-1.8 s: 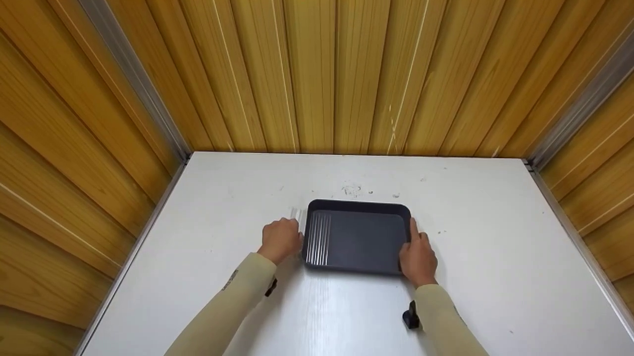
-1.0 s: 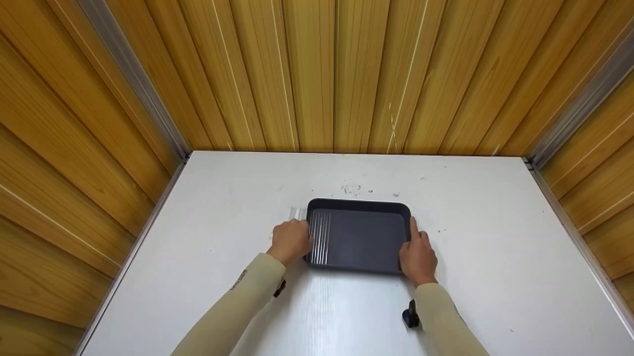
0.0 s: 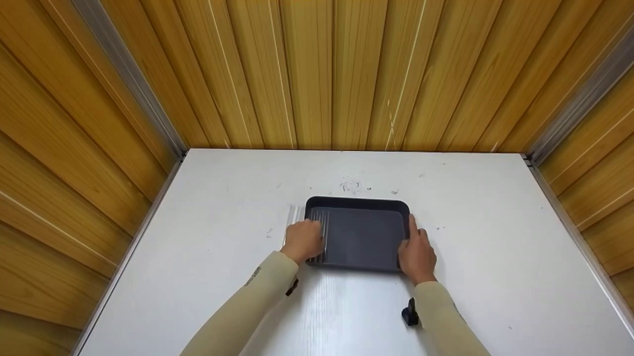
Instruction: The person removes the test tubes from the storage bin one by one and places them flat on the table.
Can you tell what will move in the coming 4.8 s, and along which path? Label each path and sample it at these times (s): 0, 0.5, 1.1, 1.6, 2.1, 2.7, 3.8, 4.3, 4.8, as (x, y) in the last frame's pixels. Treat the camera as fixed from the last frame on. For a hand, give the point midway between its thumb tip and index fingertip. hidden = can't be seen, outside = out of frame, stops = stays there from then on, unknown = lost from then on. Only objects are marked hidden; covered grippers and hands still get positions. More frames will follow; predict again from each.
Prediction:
clear glass test tube: (326, 237) (326, 237) (326, 237) (326, 237) (330, 235) (330, 234) (325, 233) (319, 230) (310, 228)
left hand: (324, 243) (328, 242) (331, 242) (333, 244) (336, 246) (336, 246) (328, 244) (322, 242) (312, 237)

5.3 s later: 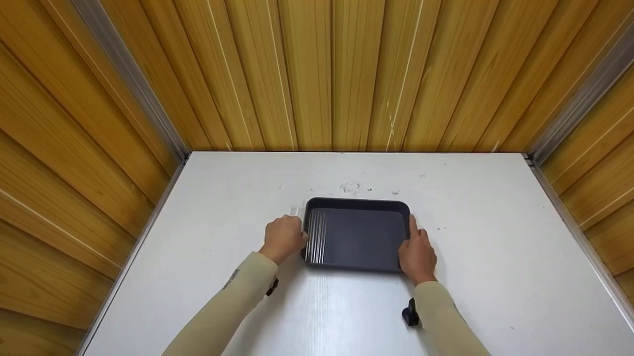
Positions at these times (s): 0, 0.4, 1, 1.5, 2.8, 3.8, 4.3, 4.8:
clear glass test tube: (303, 227) (297, 227) (291, 229) (288, 229) (288, 228) (266, 225) stops
left hand: (304, 238) (300, 238) (291, 240) (287, 240) (291, 237) (298, 236) (306, 234) (315, 238)

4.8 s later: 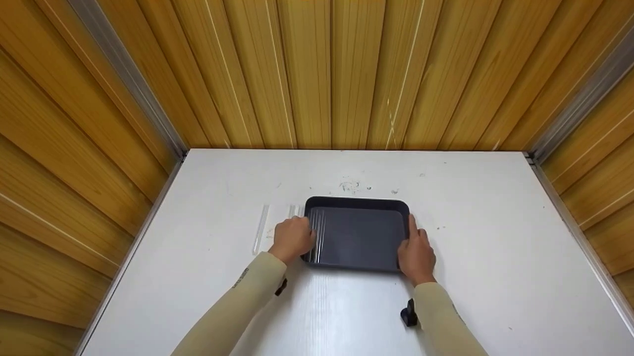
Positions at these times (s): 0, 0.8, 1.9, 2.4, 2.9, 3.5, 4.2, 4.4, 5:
clear glass test tube: (320, 236) (320, 236) (320, 236) (325, 235) (316, 229) (305, 225) (291, 225) (289, 226) (286, 230)
left hand: (314, 237) (323, 243) (328, 245) (329, 247) (317, 240) (304, 235) (292, 235) (289, 236) (286, 239)

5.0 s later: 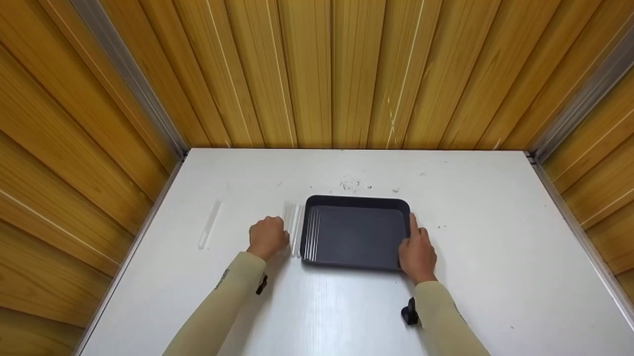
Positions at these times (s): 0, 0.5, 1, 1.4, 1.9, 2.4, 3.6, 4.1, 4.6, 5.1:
left hand: (287, 237) (288, 236) (289, 236) (296, 236) (305, 234) (314, 238) (322, 243) stops

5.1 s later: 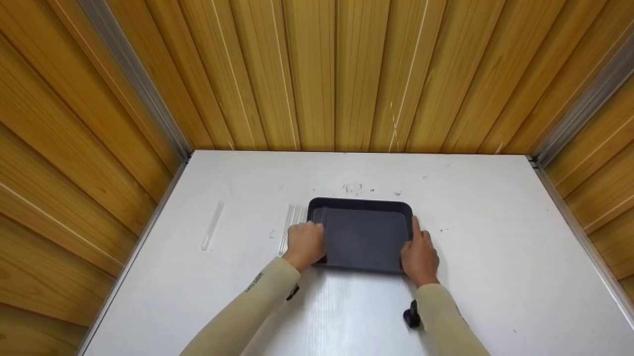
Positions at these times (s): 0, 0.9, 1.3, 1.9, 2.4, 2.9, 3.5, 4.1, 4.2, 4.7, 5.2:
clear glass test tube: (320, 232) (307, 227) (296, 223) (287, 226) (284, 229) (284, 230) (283, 230) (277, 229) stops
left hand: (322, 244) (306, 236) (296, 235) (287, 236) (283, 237) (283, 239) (284, 238) (284, 235) (285, 235) (294, 235) (304, 235)

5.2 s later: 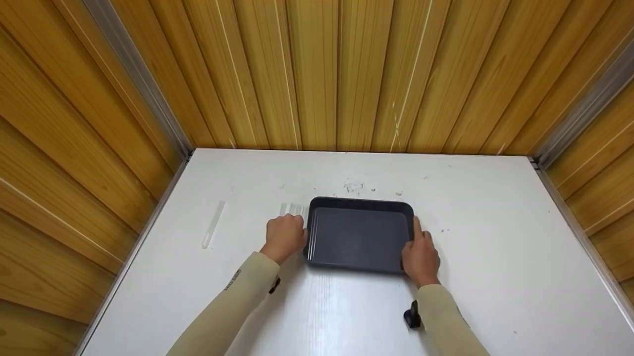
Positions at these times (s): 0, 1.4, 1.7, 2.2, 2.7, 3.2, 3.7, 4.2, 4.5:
clear glass test tube: (313, 235) (313, 235) (313, 235) (320, 235) (323, 233) (320, 230) (310, 225) (297, 222) (287, 223)
left hand: (305, 234) (320, 241) (322, 243) (325, 243) (324, 244) (321, 242) (311, 237) (298, 234) (288, 234)

